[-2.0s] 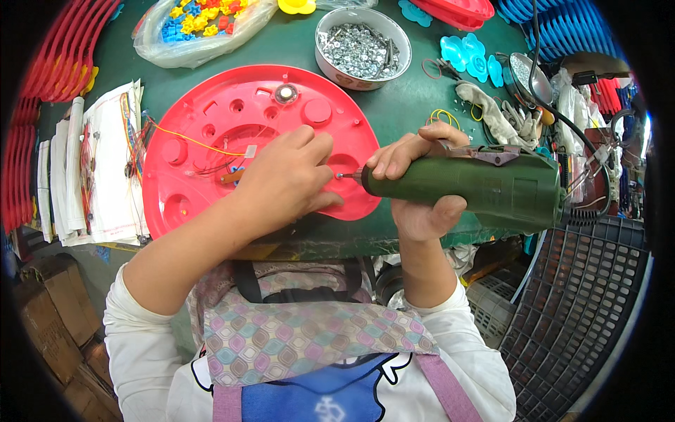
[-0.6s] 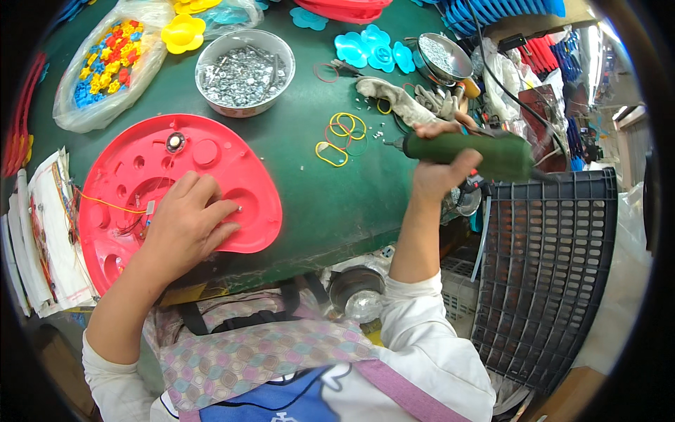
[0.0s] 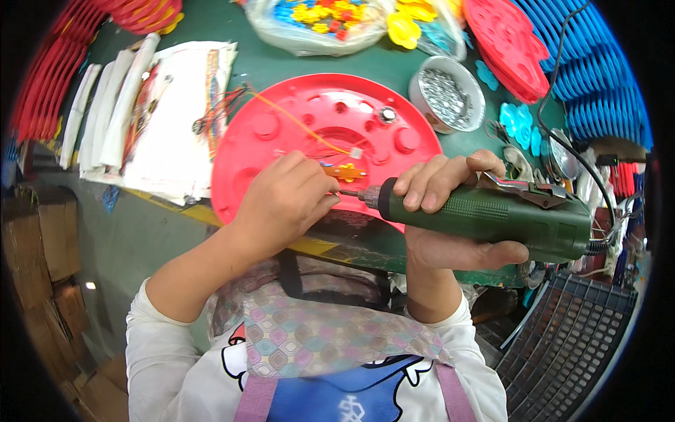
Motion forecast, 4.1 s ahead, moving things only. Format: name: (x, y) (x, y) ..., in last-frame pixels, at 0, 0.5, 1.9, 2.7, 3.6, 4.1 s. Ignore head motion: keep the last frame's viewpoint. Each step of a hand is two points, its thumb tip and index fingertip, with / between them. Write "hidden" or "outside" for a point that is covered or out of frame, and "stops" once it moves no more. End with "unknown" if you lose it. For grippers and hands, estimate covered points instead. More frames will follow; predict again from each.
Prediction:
green electric screwdriver: (480, 214) (359, 188) (291, 173) (560, 174) (529, 148) (541, 156)
left hand: (332, 201)/(329, 193) (260, 193)/(258, 182) (275, 225)/(253, 199) (362, 134)/(365, 117) (426, 126)/(431, 121) (436, 119)/(435, 110)
right hand: (528, 281)/(483, 147) (428, 284)/(324, 115) (263, 221)/(248, 138) (582, 161)/(564, 133) (548, 149)/(522, 114) (562, 164)/(536, 121)

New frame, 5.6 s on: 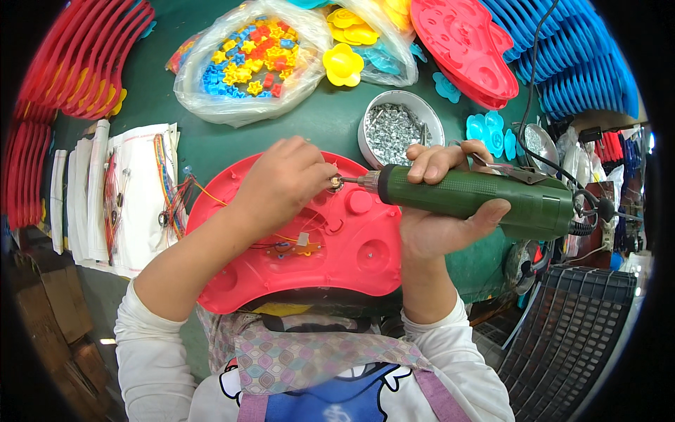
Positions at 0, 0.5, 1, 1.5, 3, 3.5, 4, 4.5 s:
green electric screwdriver: (475, 197) (472, 199) (469, 198) (474, 202) (453, 171) (445, 186) (439, 184) (430, 177)
left hand: (325, 187)/(325, 178) (334, 197)/(338, 184) (334, 198)/(332, 184) (335, 196)/(333, 183) (330, 190)/(326, 180) (320, 194)/(332, 173) (320, 194)/(315, 179) (325, 195)/(319, 182)
right hand: (519, 221)/(469, 137) (518, 225)/(466, 141) (514, 237)/(458, 139) (520, 241)/(465, 140) (456, 193)/(404, 119) (472, 240)/(415, 118) (459, 219)/(412, 122) (428, 202)/(370, 117)

